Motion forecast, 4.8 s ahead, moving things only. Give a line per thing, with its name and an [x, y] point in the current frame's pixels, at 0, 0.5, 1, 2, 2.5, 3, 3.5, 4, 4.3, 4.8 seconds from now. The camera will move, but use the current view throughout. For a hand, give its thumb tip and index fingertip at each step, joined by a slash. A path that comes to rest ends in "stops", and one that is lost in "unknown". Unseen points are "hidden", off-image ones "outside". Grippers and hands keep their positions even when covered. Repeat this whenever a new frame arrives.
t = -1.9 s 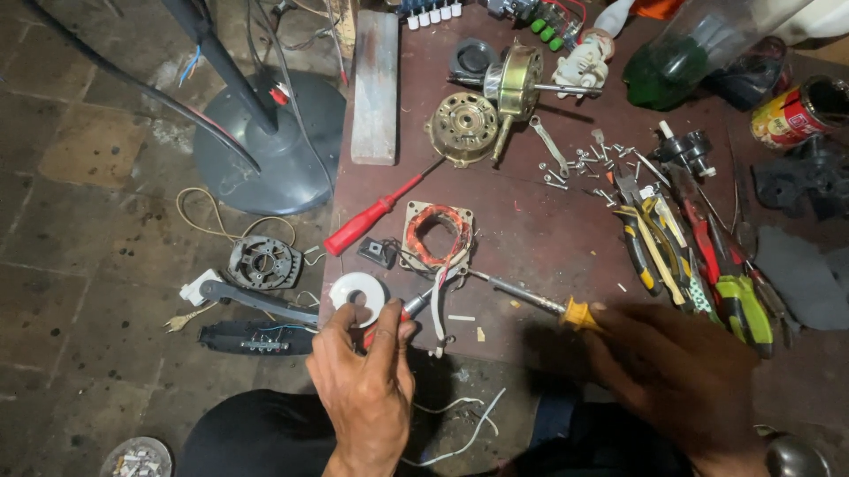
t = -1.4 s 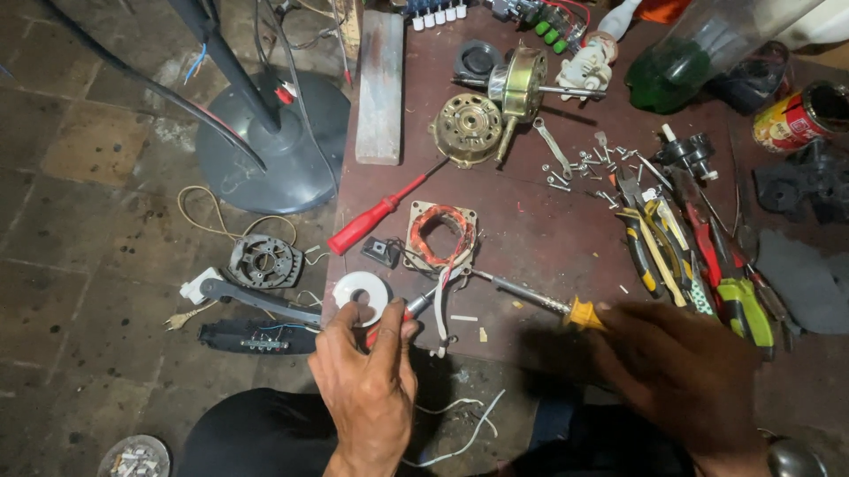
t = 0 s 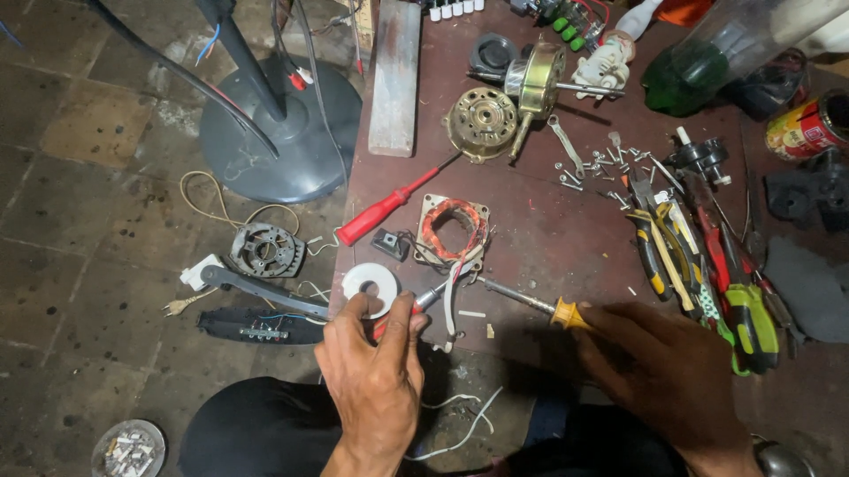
yellow-handled soldering iron: [564, 313] [564, 313] [563, 312] [562, 314] [560, 317] [559, 317] [576, 316] [596, 315] [590, 313] [585, 313]
right hand: [589, 346]/[589, 315] [587, 344]/[588, 315] [585, 343]/[586, 315] [588, 347]/[585, 321] [587, 351]/[584, 322] [587, 347]/[582, 320] [601, 354]/[599, 321] [622, 354]/[620, 319] [620, 356]/[615, 320] [610, 349]/[606, 317]

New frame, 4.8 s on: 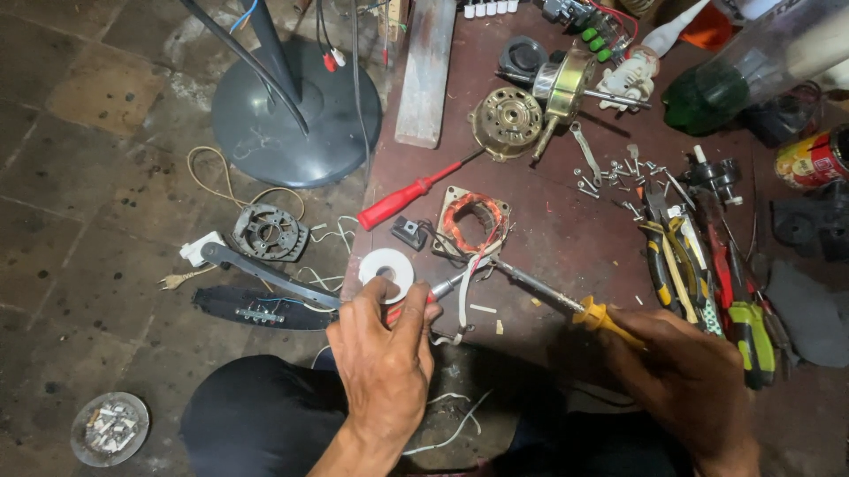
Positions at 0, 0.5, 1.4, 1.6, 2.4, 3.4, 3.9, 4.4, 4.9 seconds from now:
yellow-handled soldering iron: [590, 314] [598, 316] [595, 313] [595, 313] [574, 362] [552, 365] stops
right hand: [612, 351]/[611, 319] [623, 355]/[624, 321] [619, 353]/[624, 319] [619, 353]/[626, 319] [584, 408]/[597, 383] [552, 402]/[570, 389] [551, 402]/[572, 390] [547, 405]/[568, 392] [546, 405]/[565, 387]

